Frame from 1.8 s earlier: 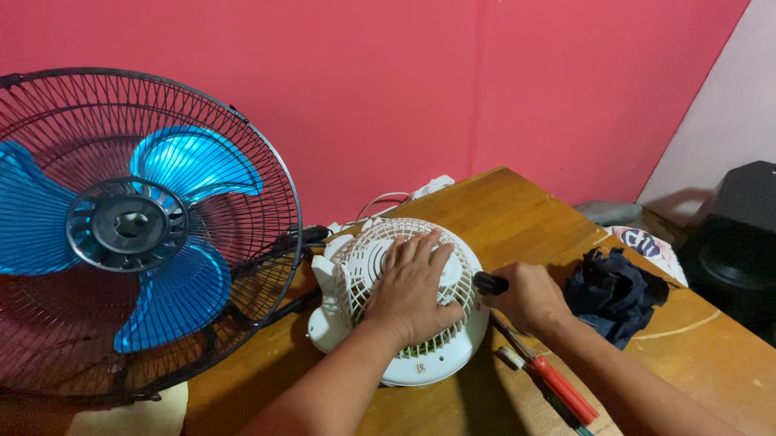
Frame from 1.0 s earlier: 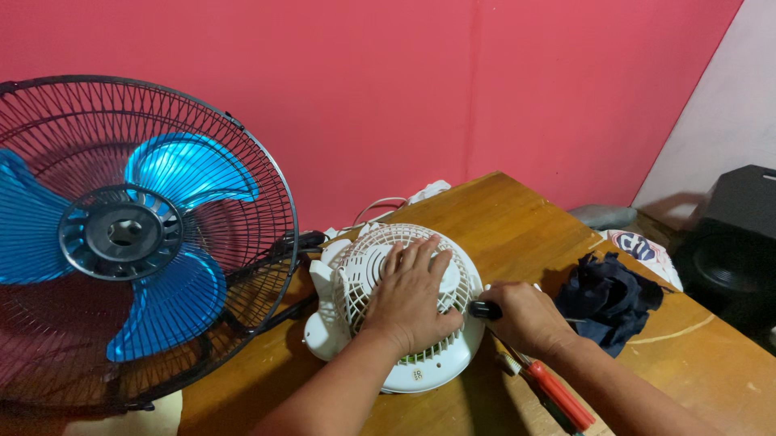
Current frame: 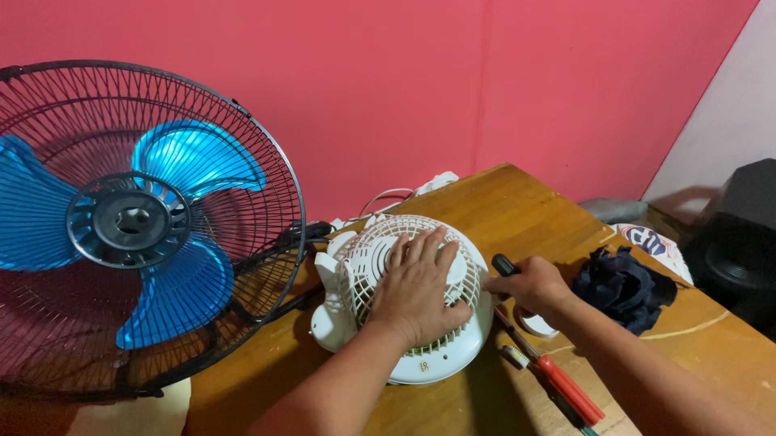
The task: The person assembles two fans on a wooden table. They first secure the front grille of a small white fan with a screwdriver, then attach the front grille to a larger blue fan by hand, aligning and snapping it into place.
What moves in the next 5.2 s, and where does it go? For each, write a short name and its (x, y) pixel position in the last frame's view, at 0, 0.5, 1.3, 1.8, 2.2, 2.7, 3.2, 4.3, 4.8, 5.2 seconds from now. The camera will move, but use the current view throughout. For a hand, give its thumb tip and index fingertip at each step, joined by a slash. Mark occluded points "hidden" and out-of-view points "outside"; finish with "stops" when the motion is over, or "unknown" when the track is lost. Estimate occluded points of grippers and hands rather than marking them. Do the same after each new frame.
black-handled screwdriver: (503, 271) (491, 264) (490, 265) (485, 258) (486, 265) (518, 239) (494, 287) (492, 283) (492, 278) (494, 277)
right hand: (485, 283)/(503, 297) (485, 285)/(498, 284) (486, 285)/(487, 281) (486, 288)/(489, 274) (483, 291)/(483, 276) (517, 217)/(524, 231) (487, 297)/(488, 282) (488, 301)/(480, 280) (487, 297)/(486, 289) (490, 299)/(488, 289)

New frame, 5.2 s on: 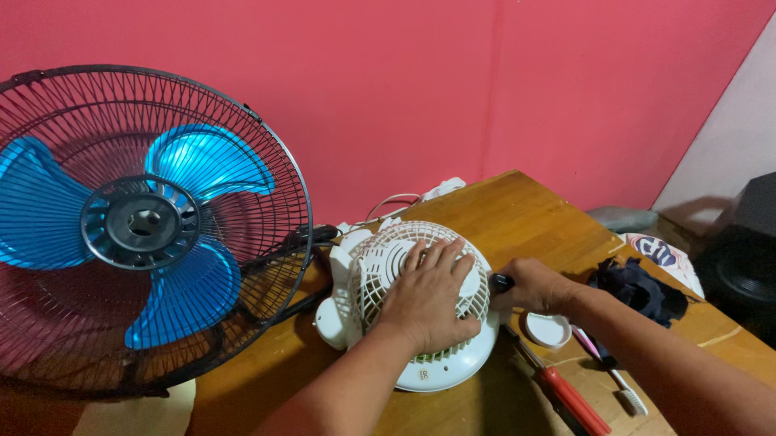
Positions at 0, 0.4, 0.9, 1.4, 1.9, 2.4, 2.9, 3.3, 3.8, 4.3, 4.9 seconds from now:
black-handled screwdriver: (501, 285) (506, 285) (506, 287) (505, 274) (519, 266) (516, 270) (513, 271) (521, 275) (511, 266) stops
right hand: (497, 307)/(495, 297) (494, 298)/(496, 294) (495, 304)/(495, 299) (489, 280)/(504, 274) (515, 249)/(524, 255) (508, 257)/(521, 261) (500, 264)/(515, 259) (512, 267)/(540, 259) (499, 271)/(519, 250) (494, 254)/(522, 237) (495, 269)/(505, 251)

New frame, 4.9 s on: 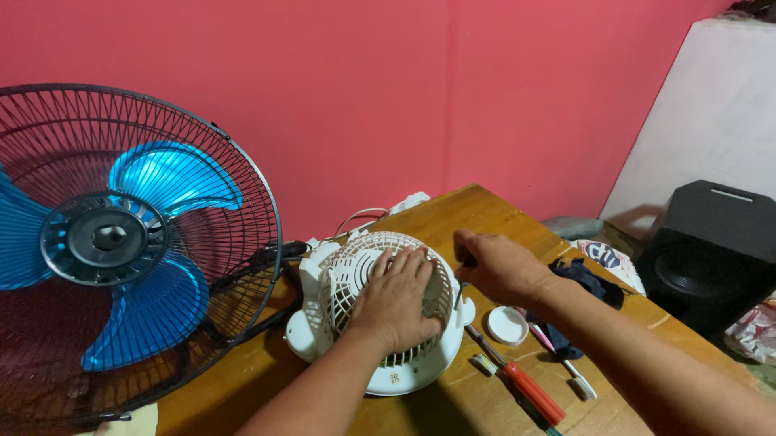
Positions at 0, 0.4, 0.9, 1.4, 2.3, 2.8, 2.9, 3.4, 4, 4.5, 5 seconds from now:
right hand: (454, 274)/(463, 257) (448, 265)/(459, 250) (462, 267)/(477, 244) (456, 267)/(478, 250) (448, 262)/(475, 251) (450, 258)/(474, 241) (443, 250)/(454, 226) (442, 260)/(444, 241) (454, 258)/(474, 243) (449, 267)/(449, 237) (454, 271)/(456, 254)

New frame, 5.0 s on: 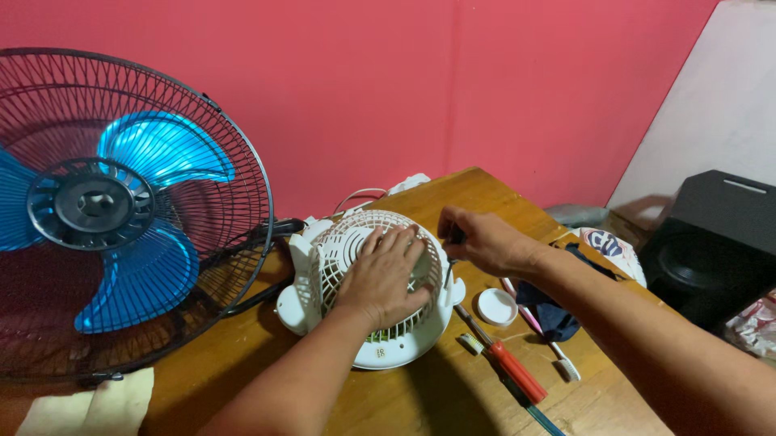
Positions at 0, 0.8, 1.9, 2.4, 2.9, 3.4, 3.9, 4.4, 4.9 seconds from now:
right hand: (442, 252)/(445, 235) (435, 257)/(446, 247) (463, 241)/(462, 224) (460, 254)/(458, 236) (456, 240)/(479, 232) (455, 240)/(478, 234) (452, 250)/(457, 231) (457, 239)/(472, 227) (450, 255)/(460, 242)

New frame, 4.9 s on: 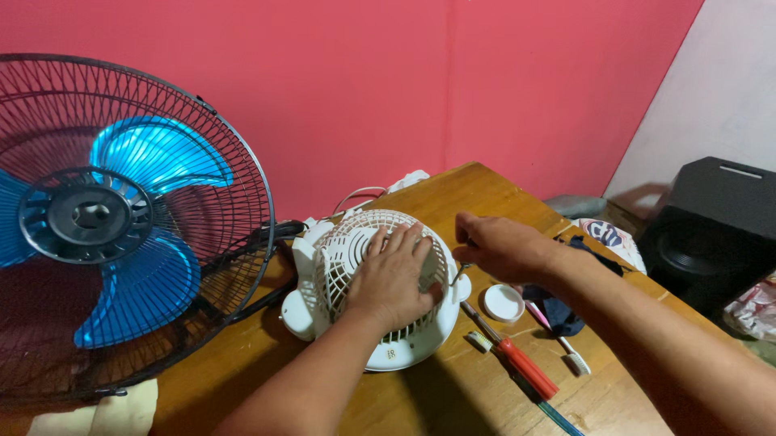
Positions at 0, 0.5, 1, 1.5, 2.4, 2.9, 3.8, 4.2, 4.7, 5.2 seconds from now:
black-handled screwdriver: (467, 260) (463, 257) (469, 252) (463, 256) (474, 255) (468, 255) (459, 256) (457, 253) (452, 247) (454, 253)
left hand: (427, 299)/(424, 239) (440, 295)/(422, 238) (437, 292)/(424, 237) (442, 288)/(426, 231) (435, 294)/(426, 234) (442, 290)/(424, 232) (439, 286)/(418, 235) (433, 289)/(420, 235) (448, 287)/(419, 223) (444, 288)/(424, 224)
right hand: (459, 255)/(469, 241) (449, 240)/(474, 222) (456, 235)/(488, 211) (455, 255)/(460, 220) (452, 230)/(482, 226) (447, 236)/(484, 216) (448, 243)/(458, 220) (445, 241)/(466, 214) (438, 243)/(440, 226) (441, 237)/(458, 221)

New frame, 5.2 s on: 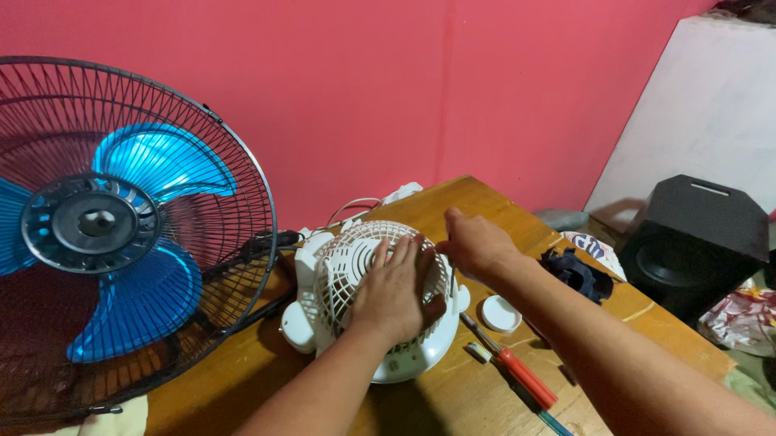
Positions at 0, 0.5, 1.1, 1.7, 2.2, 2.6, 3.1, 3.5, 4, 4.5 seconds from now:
left hand: (445, 299)/(423, 236) (446, 301)/(427, 248) (446, 301)/(426, 244) (427, 312)/(419, 250) (431, 306)/(417, 246) (431, 311)/(426, 249) (435, 307)/(427, 249) (427, 311)/(420, 247) (422, 313)/(415, 251) (429, 307)/(418, 249)
right hand: (440, 249)/(455, 233) (445, 258)/(461, 245) (451, 258)/(453, 234) (435, 257)/(451, 242) (439, 264)/(452, 247) (443, 255)/(471, 244) (434, 254)/(457, 234) (436, 257)/(452, 246) (439, 267)/(434, 243) (443, 265)/(446, 246)

